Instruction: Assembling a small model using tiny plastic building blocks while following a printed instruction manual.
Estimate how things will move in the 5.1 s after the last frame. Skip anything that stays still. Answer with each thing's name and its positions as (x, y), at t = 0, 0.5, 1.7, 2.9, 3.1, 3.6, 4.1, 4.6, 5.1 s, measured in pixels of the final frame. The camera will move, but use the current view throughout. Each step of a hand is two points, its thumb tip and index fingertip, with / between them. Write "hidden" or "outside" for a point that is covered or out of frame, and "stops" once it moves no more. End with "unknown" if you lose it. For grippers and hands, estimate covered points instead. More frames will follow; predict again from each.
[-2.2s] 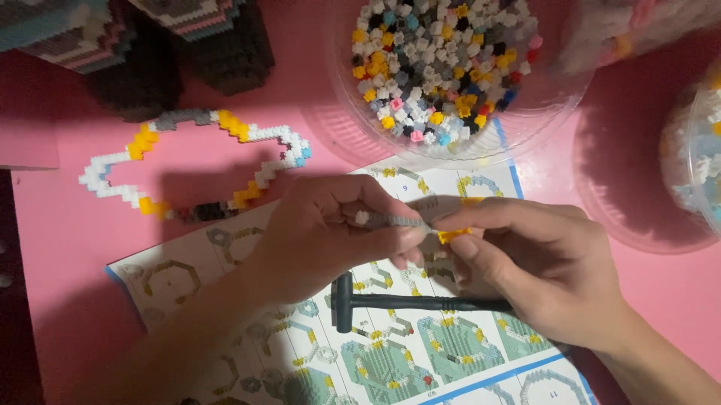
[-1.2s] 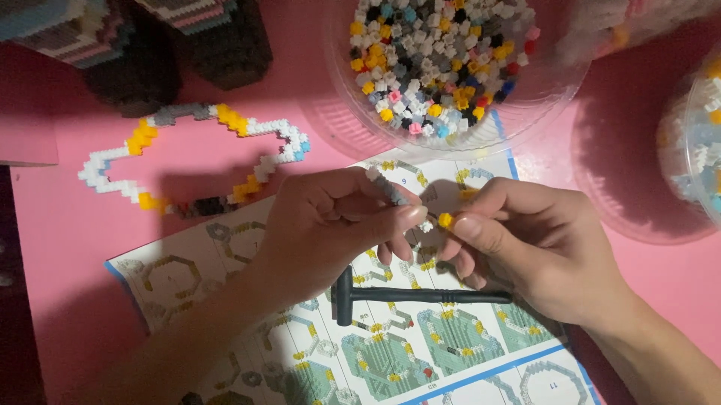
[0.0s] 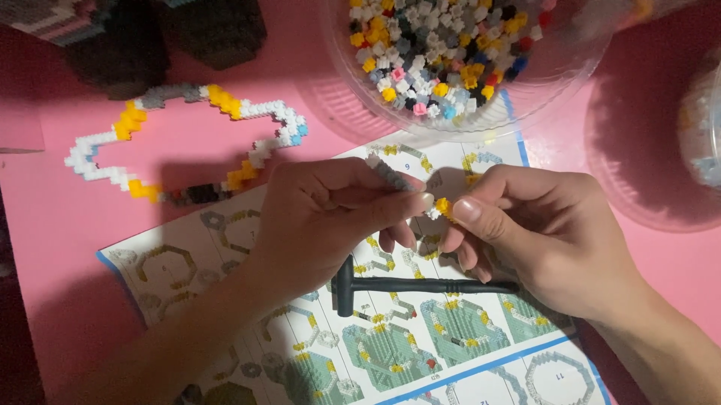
gray block strip with white ends: (403, 188) (402, 186) (400, 188) (395, 190) (393, 191) (414, 199) (442, 225) (440, 207) (420, 190)
small yellow block: (444, 206) (443, 206) (439, 205) (436, 201) (433, 201) (446, 236) (452, 266) (423, 244) (393, 236)
left hand: (418, 200)/(422, 197) (419, 199)/(424, 199) (414, 207)/(416, 198) (411, 203)/(419, 186) (408, 205)/(413, 183) (431, 233)/(415, 236) (448, 252)/(430, 231) (439, 229)/(422, 231) (412, 195)/(426, 213)
right hand: (454, 210)/(452, 239) (452, 212)/(456, 237) (446, 213)/(458, 229) (440, 209)/(454, 219) (437, 210)/(453, 221) (483, 206)/(470, 186) (447, 235)/(447, 213) (532, 183)/(498, 174) (496, 186)/(498, 151)

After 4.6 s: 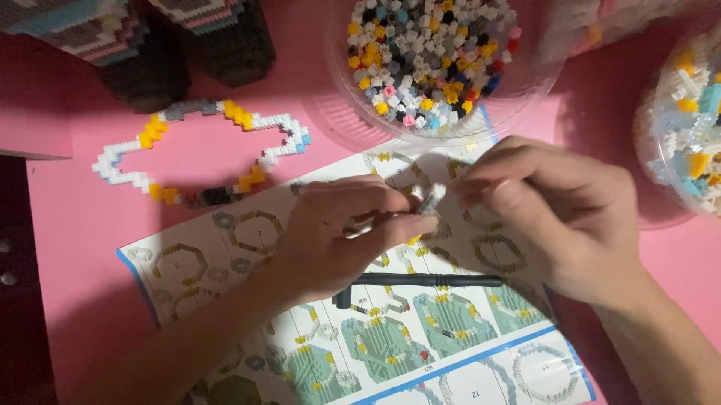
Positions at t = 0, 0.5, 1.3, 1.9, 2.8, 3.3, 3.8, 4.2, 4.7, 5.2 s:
gray block strip with white ends: (427, 207) (409, 191) (389, 183) (378, 176) (417, 213) (417, 223) (414, 230) stops
small yellow block: (413, 240) (386, 231) (432, 202) (393, 221) (392, 257) (391, 260) (388, 264) (386, 263) (388, 270) (390, 271)
small yellow block: hidden (465, 182) (475, 174) (475, 199) (451, 202) (449, 209) (448, 214) (447, 215) (445, 214) (442, 208)
left hand: (426, 225)/(412, 229) (402, 195)/(415, 212) (391, 193)/(413, 179) (379, 179)/(400, 183) (421, 229)/(436, 200) (411, 220)/(430, 211) (411, 227)/(430, 216) (412, 225)/(430, 219) (412, 225)/(430, 230) (415, 222)/(431, 237)
right hand: (502, 183)/(476, 178) (477, 191)/(477, 160) (464, 190)/(461, 166) (470, 218)/(480, 194) (460, 215)/(454, 197) (457, 218)/(448, 208) (455, 222)/(448, 217) (454, 223)/(449, 218) (448, 221)/(443, 221) (440, 219)/(439, 218)

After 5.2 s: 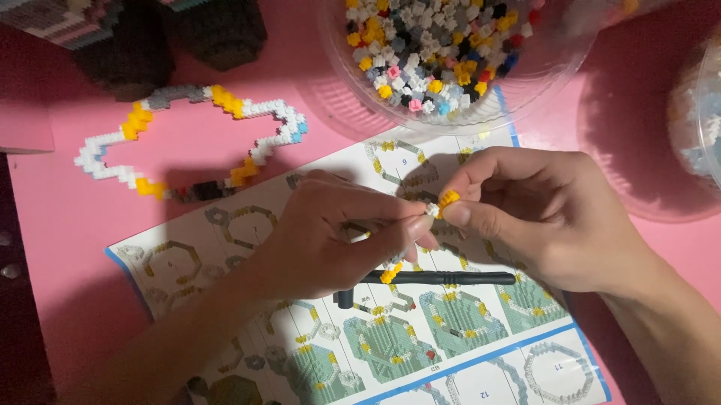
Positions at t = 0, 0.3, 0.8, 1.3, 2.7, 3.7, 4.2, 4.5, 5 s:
gray block strip with white ends: (417, 228) (415, 226) (403, 190) (437, 182) (351, 201) (359, 207) (345, 189) (339, 181) (338, 171)
small yellow block: (391, 272) (392, 274) (431, 219) (483, 178) (415, 202) (420, 207) (410, 186) (404, 184) (403, 175)
small yellow block: (448, 201) (447, 200) (376, 140) (389, 167) (300, 186) (311, 195) (295, 186) (290, 166) (286, 156)
short yellow block: hidden hidden hidden hidden hidden hidden (628, 258) (561, 220) (484, 177)
left hand: (418, 219)/(436, 234) (410, 220)/(430, 213) (385, 179)/(417, 166) (393, 181)/(396, 163) (402, 197)/(401, 223) (407, 209)/(416, 227) (390, 190)/(409, 208) (384, 176)/(406, 199) (383, 167)/(409, 189)
right hand: (446, 214)/(445, 213) (446, 214)/(447, 209) (447, 223)/(431, 179) (481, 202)/(499, 178) outside outside (604, 276)/(611, 252) (526, 216)/(521, 200) (496, 185)/(488, 170)

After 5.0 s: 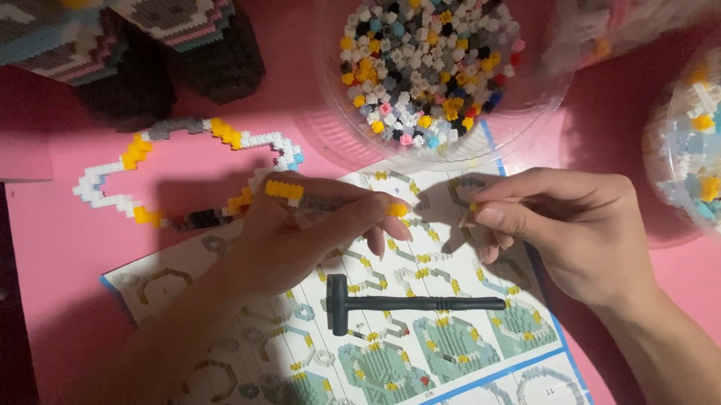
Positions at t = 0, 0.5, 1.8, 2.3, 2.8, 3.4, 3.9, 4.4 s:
gray block strip with white ends: (335, 205) (334, 207) (360, 227) stops
small yellow block: (397, 209) (399, 211) (420, 232) stops
small yellow block: (284, 191) (284, 192) (315, 210) stops
short yellow block: (474, 208) (471, 203) (436, 230) (438, 228) stops
left hand: (378, 203)/(402, 221) (378, 204)/(405, 212) (401, 227)/(427, 241) (402, 226)/(428, 242) (404, 228)/(429, 233) (404, 228)/(429, 241) (404, 232)/(425, 237) (405, 230)/(427, 243)
right hand: (486, 216)/(478, 202) (479, 219)/(470, 197) (454, 239)/(446, 226) (452, 236)/(446, 225) (456, 228)/(448, 225) (453, 234)/(445, 229) (456, 234)/(450, 228) (458, 235)/(451, 229)

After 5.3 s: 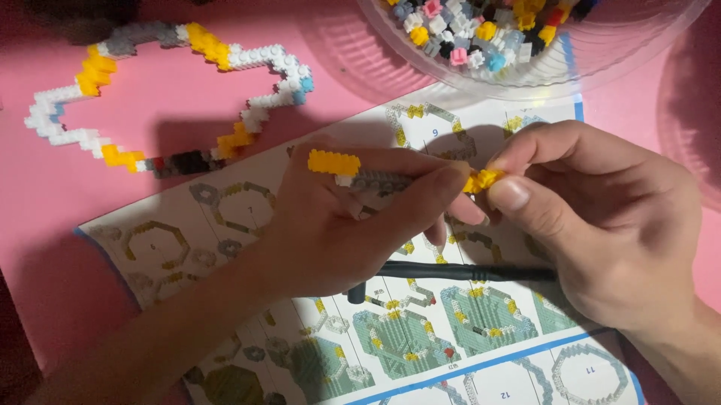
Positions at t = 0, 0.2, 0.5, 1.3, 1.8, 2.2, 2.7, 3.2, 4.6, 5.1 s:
gray block strip with white ends: (393, 182) (398, 191) (409, 209) (409, 186) (420, 197) (419, 168) (420, 164) (424, 161) stops
small yellow block: (473, 185) (475, 186) (487, 194) hidden hidden (472, 215) (469, 214) (471, 218) (466, 227) (464, 224)
small yellow block: (333, 163) (342, 182) (361, 215) (366, 146) (388, 153) (393, 100) (395, 92) (405, 91) (421, 92) (422, 95)
short yellow block: (489, 178) (492, 180) (502, 190) (489, 204) (496, 228) (493, 212) (492, 212) (488, 214) (482, 221) (479, 217)
left hand: (456, 179)/(477, 188) (457, 191)/(480, 193) (469, 211)/(480, 182) (465, 200)/(474, 223) (472, 219)/(458, 238) (472, 203)/(460, 228) (470, 195)/(445, 225) (476, 199)/(440, 228) (473, 205)/(437, 232) (469, 201)/(422, 230)
right hand: (500, 188)/(494, 172) (500, 193)/(496, 180) (506, 197)/(498, 185) (495, 223)/(487, 210) (492, 238)/(504, 228) (509, 228)/(499, 228) (502, 219)/(503, 258) (495, 224)/(494, 249) (493, 235)/(484, 236) (482, 231)/(483, 235)

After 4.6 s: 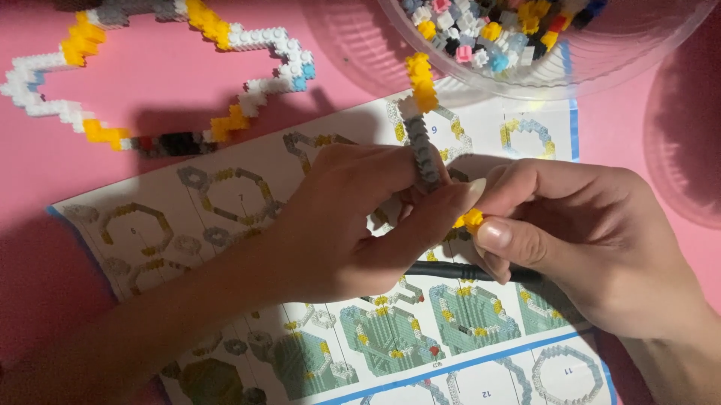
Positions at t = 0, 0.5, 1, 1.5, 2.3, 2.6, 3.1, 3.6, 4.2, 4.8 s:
gray block strip with white ends: (424, 155) (423, 158) (418, 157) (414, 146) (426, 153) (429, 195) (450, 227) (443, 228) hidden hidden
small yellow block: (458, 222) (457, 219) (455, 212) (463, 198) (478, 176) (461, 214) (478, 257) (474, 264) (471, 257) (473, 255)
small yellow block: (421, 83) (422, 87) (412, 85) (398, 74) (368, 90) (398, 139) (386, 198) hidden hidden hidden
short yellow block: (473, 218) (470, 214) (465, 207) (471, 190) (504, 181) (477, 222) (490, 274) (489, 280) (480, 272) (484, 270)
small black hammer: (449, 270) (449, 270) (449, 270) (449, 270) (449, 270) (442, 314) (640, 321) (567, 312) (574, 334) (640, 329)
left hand: (467, 200)/(429, 226) (463, 196)/(414, 224) (462, 196)/(421, 218) (457, 184)/(435, 209) (416, 125)/(417, 143) (434, 154)/(438, 121) (466, 251)/(470, 203) (452, 254)/(472, 240) (444, 256)/(459, 227) (463, 253)/(464, 225)
right hand: (484, 232)/(473, 233) (472, 229)/(472, 233) (466, 224)/(468, 220) (476, 217)/(480, 212) (482, 292)/(538, 252) (502, 345)/(510, 304) (699, 386)/(641, 361) (633, 371)/(597, 342) (669, 377)/(614, 383) (690, 381)/(618, 364)

